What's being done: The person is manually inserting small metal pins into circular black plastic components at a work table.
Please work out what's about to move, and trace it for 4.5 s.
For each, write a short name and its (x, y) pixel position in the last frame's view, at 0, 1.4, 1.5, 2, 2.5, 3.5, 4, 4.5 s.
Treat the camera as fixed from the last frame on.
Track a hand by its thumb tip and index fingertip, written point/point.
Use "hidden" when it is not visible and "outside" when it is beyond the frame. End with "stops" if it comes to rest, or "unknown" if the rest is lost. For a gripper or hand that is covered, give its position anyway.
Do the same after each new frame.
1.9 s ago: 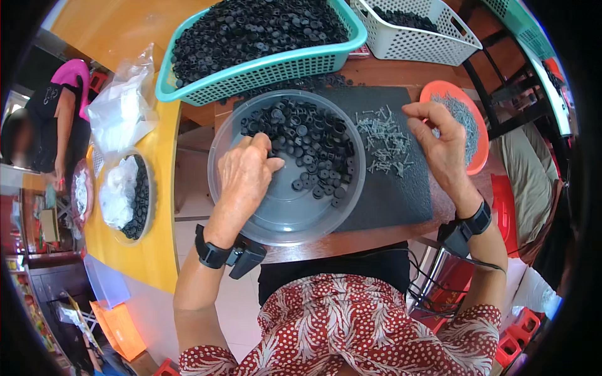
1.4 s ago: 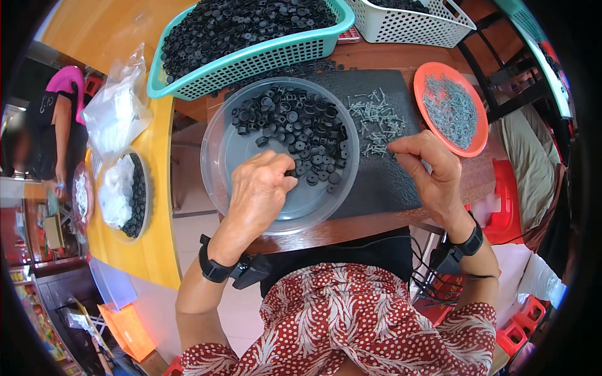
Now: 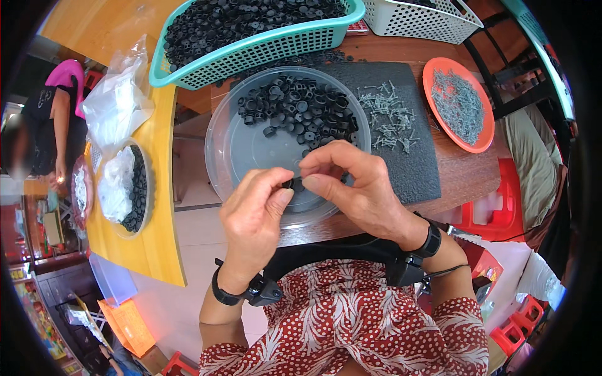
small black plastic disc: (288, 184) (303, 190) (297, 190) (301, 190) (304, 190) (305, 192) (302, 192) (287, 183)
small metal pin: hidden hidden hidden (408, 143) (389, 154) (314, 194) (312, 193) (296, 181)
left hand: (290, 188)/(284, 172) (304, 192)/(296, 178) (296, 193)/(289, 180) (299, 194)/(294, 181) (299, 193)/(297, 178) (301, 197)/(299, 181) (301, 202)/(297, 181) (286, 189)/(279, 174)
right hand: (312, 184)/(310, 167) (323, 191)/(329, 178) (369, 167)/(376, 158) (417, 142)/(418, 138) (400, 159)/(404, 152) (330, 195)/(333, 189) (333, 199)/(331, 190) (312, 188)/(311, 174)

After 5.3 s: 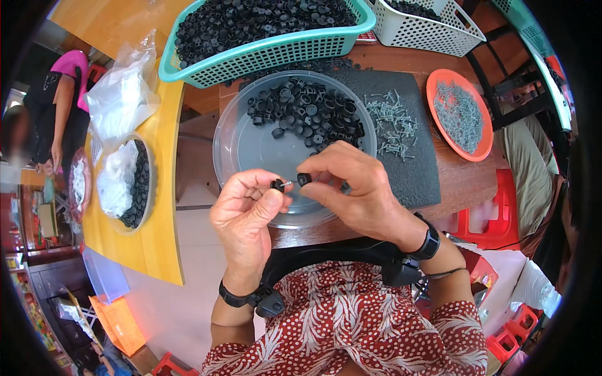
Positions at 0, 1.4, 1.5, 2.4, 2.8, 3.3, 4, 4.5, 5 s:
small black plastic disc: (277, 185) (301, 192) (300, 193) (303, 194) (307, 197) (310, 197) (312, 198) (313, 196) (319, 188)
round black plastic housing: (304, 179) (312, 186) (311, 186) (310, 188) (311, 192) (312, 193) (315, 195) (315, 195) (320, 187)
left hand: (277, 191)/(270, 176) (304, 200)/(291, 184) (306, 200)/(292, 184) (313, 203)/(296, 182) (316, 207)/(300, 182) (318, 208)/(304, 183) (320, 207)/(309, 186) (326, 209)/(303, 195) (326, 206)/(313, 180)
right hand: (311, 188)/(304, 171) (320, 195)/(312, 171) (320, 196)/(312, 171) (320, 189)/(312, 174) (321, 191)/(316, 180) (322, 192)/(317, 182) (322, 195)/(321, 185) (324, 196)/(322, 188) (325, 194)/(323, 179)

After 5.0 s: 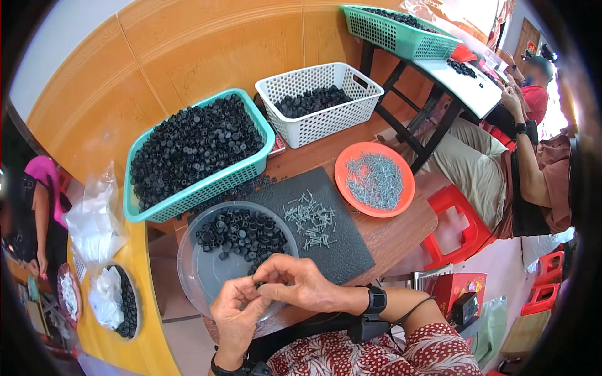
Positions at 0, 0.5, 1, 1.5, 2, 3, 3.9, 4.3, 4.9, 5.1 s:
small black plastic disc: hidden hidden hidden hidden hidden (250, 292) (249, 292) (258, 291) (261, 296) (261, 302)
small metal pin: hidden hidden hidden hidden hidden hidden hidden (266, 289) (240, 290) (232, 290)
left hand: (269, 296)/(254, 280) (204, 263)/(194, 246) (204, 248)/(210, 226) (247, 276)/(247, 263) (258, 281)/(256, 272) (253, 298)/(245, 288) (250, 295)/(242, 286) (257, 298)/(252, 284) (265, 304)/(256, 291) (264, 310)/(254, 298)
right hand: (264, 289)/(259, 278) (336, 93)/(338, 81) (320, 178)/(316, 169) (332, 208)/(326, 203) (309, 247)/(303, 242) (264, 291)/(266, 285) (338, 238)/(336, 237) (282, 288)/(278, 281) (273, 295)/(271, 288) (270, 301)/(269, 294)

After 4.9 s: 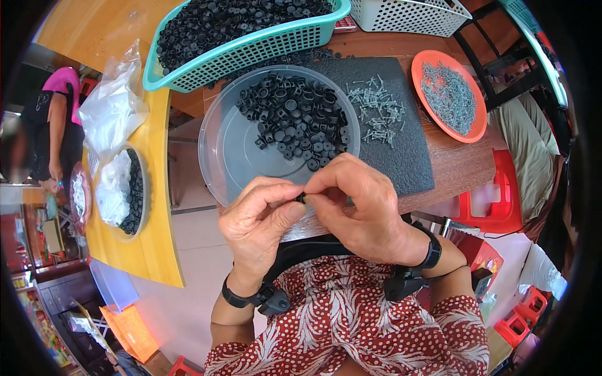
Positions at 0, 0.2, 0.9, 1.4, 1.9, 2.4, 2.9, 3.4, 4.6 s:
small black plastic disc: (301, 197) (298, 205) (226, 185) (243, 184) (265, 187) (277, 191) (283, 186) (287, 186) (293, 188)
round black plastic housing: hidden hidden hidden (268, 174) (284, 180) (293, 181) (295, 181) (295, 179) (299, 180)
small metal pin: (276, 185) (265, 184) (230, 180) (251, 179) (274, 183) (284, 187) hidden hidden hidden
left hand: (304, 209)/(296, 189) (299, 217)/(290, 198) (222, 189)/(219, 179) (242, 189)/(236, 177) (263, 193)/(258, 177) (281, 197)/(263, 180) (287, 195)/(272, 183) (294, 192)/(279, 183) (303, 194)/(288, 174)
right hand: (318, 198)/(320, 189) (311, 207)/(315, 197) (283, 180)/(271, 176) (282, 184)/(274, 170) (291, 190)/(283, 172) (306, 186)/(292, 166) (305, 184)/(291, 168) (304, 180)/(295, 166) (310, 174)/(303, 166)

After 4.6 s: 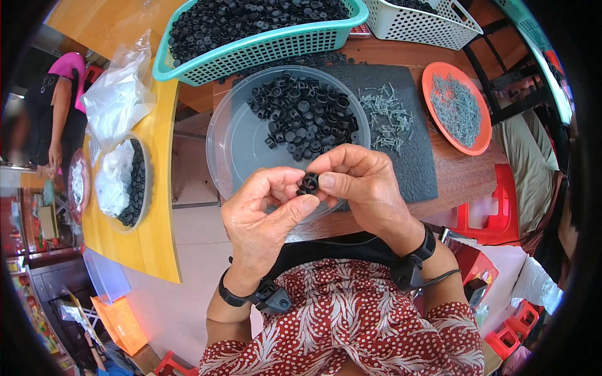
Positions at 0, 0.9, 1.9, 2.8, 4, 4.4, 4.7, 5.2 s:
left hand: (313, 196)/(300, 175) (314, 195)/(300, 169) (312, 196)/(299, 169) (317, 199)/(306, 177) (310, 190)/(296, 162) (273, 169)/(269, 148) (287, 166)/(289, 148) (285, 173)/(284, 160)

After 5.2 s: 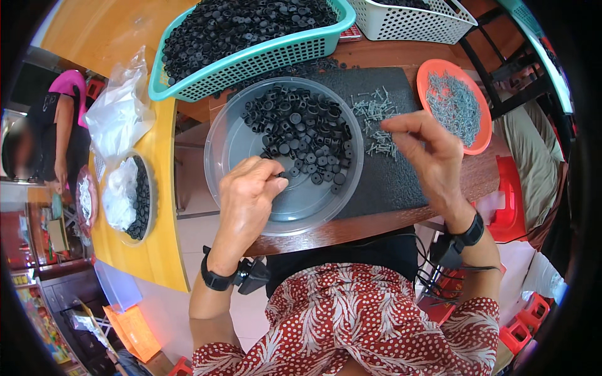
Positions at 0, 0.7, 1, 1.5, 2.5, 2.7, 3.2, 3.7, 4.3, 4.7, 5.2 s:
small black plastic disc: (283, 176) (290, 188) (283, 194) (287, 193) (298, 203) (299, 204) (305, 205) (265, 192) (249, 188) (239, 184) (253, 193)
small metal pin: hidden hidden hidden hidden (309, 205) (308, 206) (290, 198) (274, 190) (256, 185) (246, 178) (263, 188)
round black plastic housing: hidden hidden hidden hidden hidden hidden hidden hidden hidden (267, 176) (275, 187)
left hand: (282, 185)/(279, 173) (294, 197)/(286, 178) (287, 204)/(277, 185) (290, 198)/(277, 185) (298, 212)/(294, 190) (300, 214)/(294, 193) (308, 215)/(302, 197) (267, 197)/(258, 186) (249, 193)/(243, 182) (240, 187)/(233, 178) (253, 197)/(244, 185)
right hand: (396, 139)/(392, 127) (311, 194)/(309, 187) (309, 206)/(304, 199) (398, 160)/(403, 159) (324, 208)/(322, 198) (323, 210)/(320, 200) (322, 205)/(320, 198) (321, 159)/(314, 153) (285, 159)/(282, 153) (284, 179)/(278, 172) (289, 196)/(284, 182)

